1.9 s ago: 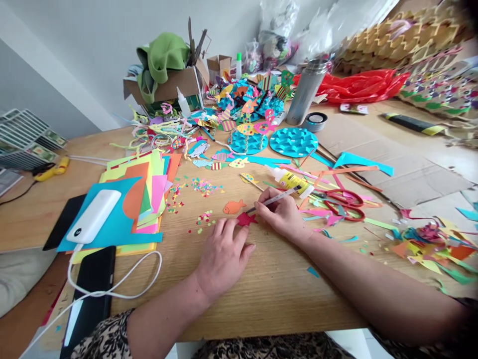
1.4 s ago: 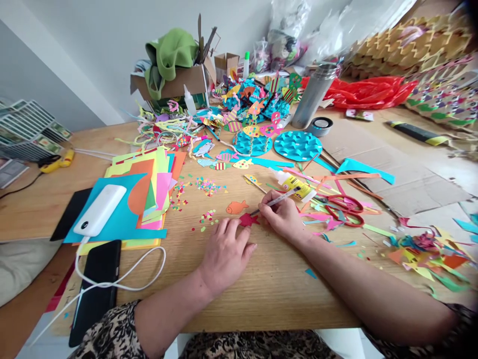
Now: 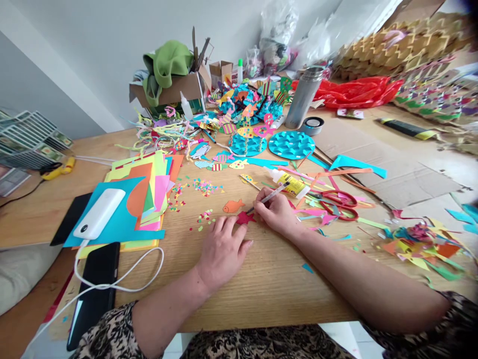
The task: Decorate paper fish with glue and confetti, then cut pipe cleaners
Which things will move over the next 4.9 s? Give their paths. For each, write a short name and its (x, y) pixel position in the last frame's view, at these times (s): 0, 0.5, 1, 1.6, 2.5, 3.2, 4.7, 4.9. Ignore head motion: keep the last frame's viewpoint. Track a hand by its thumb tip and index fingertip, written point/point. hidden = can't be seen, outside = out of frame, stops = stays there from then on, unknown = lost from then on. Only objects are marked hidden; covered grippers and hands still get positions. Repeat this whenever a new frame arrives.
left hand: (249, 241)/(247, 228) (248, 241)/(247, 228) (248, 241)/(246, 228) (248, 240)/(246, 228) (249, 241)/(246, 228) (248, 241)/(246, 229) (239, 235)/(245, 228) (239, 235)/(244, 228)

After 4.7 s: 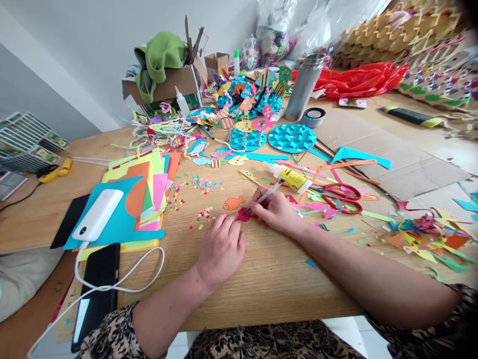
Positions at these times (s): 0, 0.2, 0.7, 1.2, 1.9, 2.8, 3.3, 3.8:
clear ballpoint pen: (265, 195) (265, 196) (265, 195) (265, 196) (264, 196) (271, 192) (271, 192) (278, 189)
right hand: (249, 206)/(255, 207) (249, 205)/(254, 207) (249, 205)/(254, 207) (250, 205)/(255, 207) (249, 209)/(255, 210) (257, 198)/(263, 201) (257, 198)/(263, 202) (262, 185)/(261, 190)

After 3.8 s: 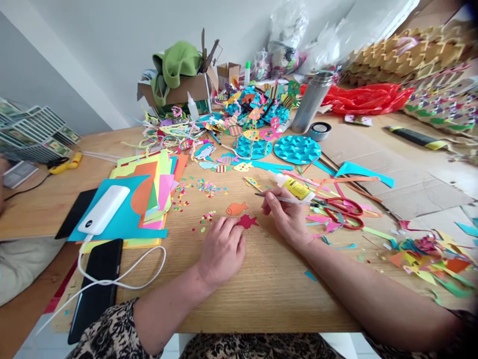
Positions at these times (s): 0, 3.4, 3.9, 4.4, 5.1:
clear ballpoint pen: (282, 198) (279, 200) (287, 207) (284, 208) (257, 220)
right hand: (267, 193)/(265, 197) (266, 203)/(269, 208) (269, 205)/(261, 200) (267, 203)/(260, 199) (248, 216)/(236, 214)

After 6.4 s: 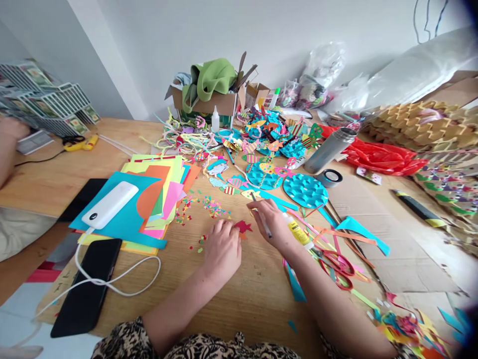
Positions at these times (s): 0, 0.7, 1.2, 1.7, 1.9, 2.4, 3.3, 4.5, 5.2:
clear ballpoint pen: (261, 214) (262, 231) (266, 230) (268, 226) stops
left hand: (237, 237)/(243, 232) (245, 247)/(245, 240) stops
right hand: (254, 213)/(247, 210) (253, 224)/(244, 218) (258, 224)/(251, 221) (259, 220)/(250, 222) (258, 220)/(258, 222) (260, 223)/(261, 226) stops

